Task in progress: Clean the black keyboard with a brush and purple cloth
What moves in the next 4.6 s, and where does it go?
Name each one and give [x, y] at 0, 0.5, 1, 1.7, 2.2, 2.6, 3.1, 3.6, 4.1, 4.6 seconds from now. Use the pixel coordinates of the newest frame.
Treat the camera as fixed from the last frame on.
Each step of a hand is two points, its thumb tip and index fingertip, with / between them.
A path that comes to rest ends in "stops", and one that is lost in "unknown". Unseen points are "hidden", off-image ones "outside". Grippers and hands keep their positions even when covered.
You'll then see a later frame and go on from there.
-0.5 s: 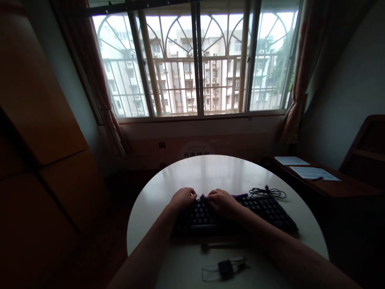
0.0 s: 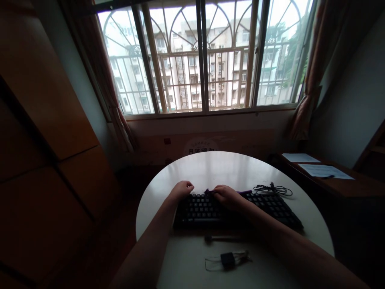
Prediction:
purple cloth: [210, 194] [218, 194] [216, 195] stops
left hand: [194, 187]/[193, 189] [192, 186]/[192, 188] [185, 183]/[185, 185] [190, 185]/[189, 186] [190, 185]/[189, 187] [189, 185]/[189, 187] [190, 185]/[190, 187] [190, 185]/[190, 187] [210, 196]/[209, 193] [211, 196]/[209, 196]
right hand: [213, 193]/[210, 197] [219, 181]/[221, 196] [216, 194]/[214, 196] [214, 195]/[211, 195] [215, 194]/[213, 195] [215, 192]/[213, 194] [214, 195]/[210, 195] [214, 196]/[212, 198] [214, 196]/[210, 196] [214, 197]/[216, 199]

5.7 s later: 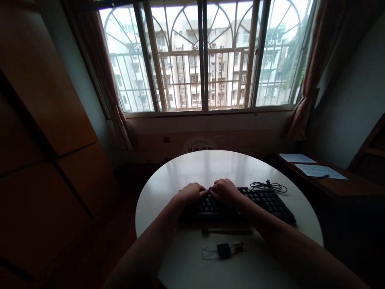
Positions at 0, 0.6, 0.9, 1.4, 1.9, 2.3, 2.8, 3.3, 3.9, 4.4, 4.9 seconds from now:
purple cloth: [210, 191] [218, 186] [215, 192] [217, 191] [215, 191] [216, 191] [217, 191] [216, 190] [217, 192] [219, 192] [189, 194]
left hand: [208, 193]/[207, 195] [208, 193]/[207, 194] [208, 193]/[209, 193] [209, 192]/[209, 193] [209, 193]/[209, 193] [209, 193]/[209, 193] [207, 192]/[209, 193] [198, 187]/[201, 187] [188, 187]/[188, 190] [184, 192]/[185, 194] [177, 197]/[181, 195]
right hand: [212, 192]/[214, 195] [220, 181]/[219, 184] [214, 191]/[213, 191] [216, 189]/[216, 190] [215, 190]/[212, 191] [216, 189]/[214, 190] [216, 188]/[215, 190] [216, 190]/[216, 192] [215, 191]/[216, 192] [219, 192]/[218, 193] [185, 191]/[184, 190]

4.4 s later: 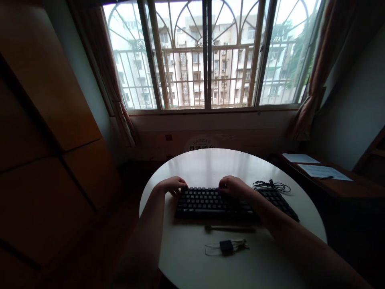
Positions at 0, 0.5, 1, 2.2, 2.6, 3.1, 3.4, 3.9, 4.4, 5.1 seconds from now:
purple cloth: [222, 190] [192, 191] [188, 192] [225, 194] [231, 177] [226, 182] [224, 187] [220, 188] [222, 187] [226, 189]
left hand: [187, 189]/[188, 191] [181, 193]/[184, 192] [181, 196]/[184, 192] [182, 197]/[186, 191] [187, 189]/[187, 188] [220, 180]/[222, 180] [217, 176]/[215, 181] [217, 175]/[216, 181] [219, 180]/[215, 176] [220, 184]/[221, 179]
right hand: [222, 190]/[221, 191] [188, 188]/[187, 187] [183, 190]/[185, 189] [220, 192]/[224, 190] [224, 168]/[228, 172] [224, 170]/[224, 175] [223, 173]/[222, 175] [215, 188]/[217, 185] [219, 180]/[215, 184] unknown

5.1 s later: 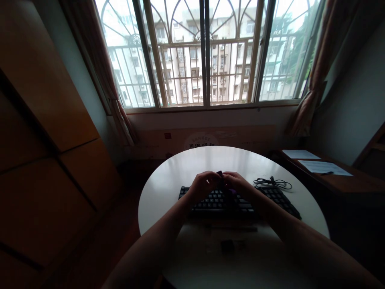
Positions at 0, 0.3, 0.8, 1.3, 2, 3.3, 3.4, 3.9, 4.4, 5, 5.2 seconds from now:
purple cloth: [226, 187] [227, 182] [225, 186] [237, 178] [241, 165] [242, 160] [241, 160] [221, 188] stops
left hand: [220, 182]/[220, 177] [217, 177]/[215, 180] [219, 181]/[211, 179] [210, 175]/[210, 170] [206, 176]/[208, 177] [208, 179]/[210, 179] [208, 179]/[210, 179] [209, 185]/[211, 185] stops

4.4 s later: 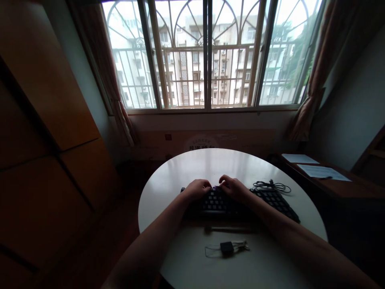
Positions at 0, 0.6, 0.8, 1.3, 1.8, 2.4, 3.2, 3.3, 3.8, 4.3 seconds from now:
right hand: [221, 186]/[217, 183] [223, 183]/[217, 181] [220, 190]/[217, 189] [217, 190]/[216, 190] [217, 189]/[218, 189] [222, 190]/[220, 190] [222, 189]/[219, 189] [222, 190]/[219, 190] [221, 189]/[223, 190] [221, 189]/[219, 190]

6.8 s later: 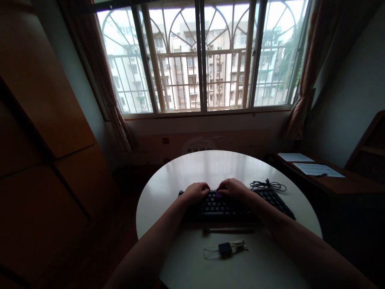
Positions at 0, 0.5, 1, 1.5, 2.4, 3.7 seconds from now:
purple cloth: [220, 193] [221, 193] [223, 188] [223, 186] [220, 191] [223, 187]
left hand: [209, 191]/[210, 191] [208, 192]/[210, 191] [209, 192]/[210, 191] [216, 185]/[218, 181] [214, 182]/[213, 183] [213, 183]/[212, 188]
right hand: [219, 193]/[218, 192] [221, 193]/[221, 194] [223, 181]/[223, 183] [229, 169]/[227, 174] [219, 177]/[219, 177] [232, 169]/[231, 169]

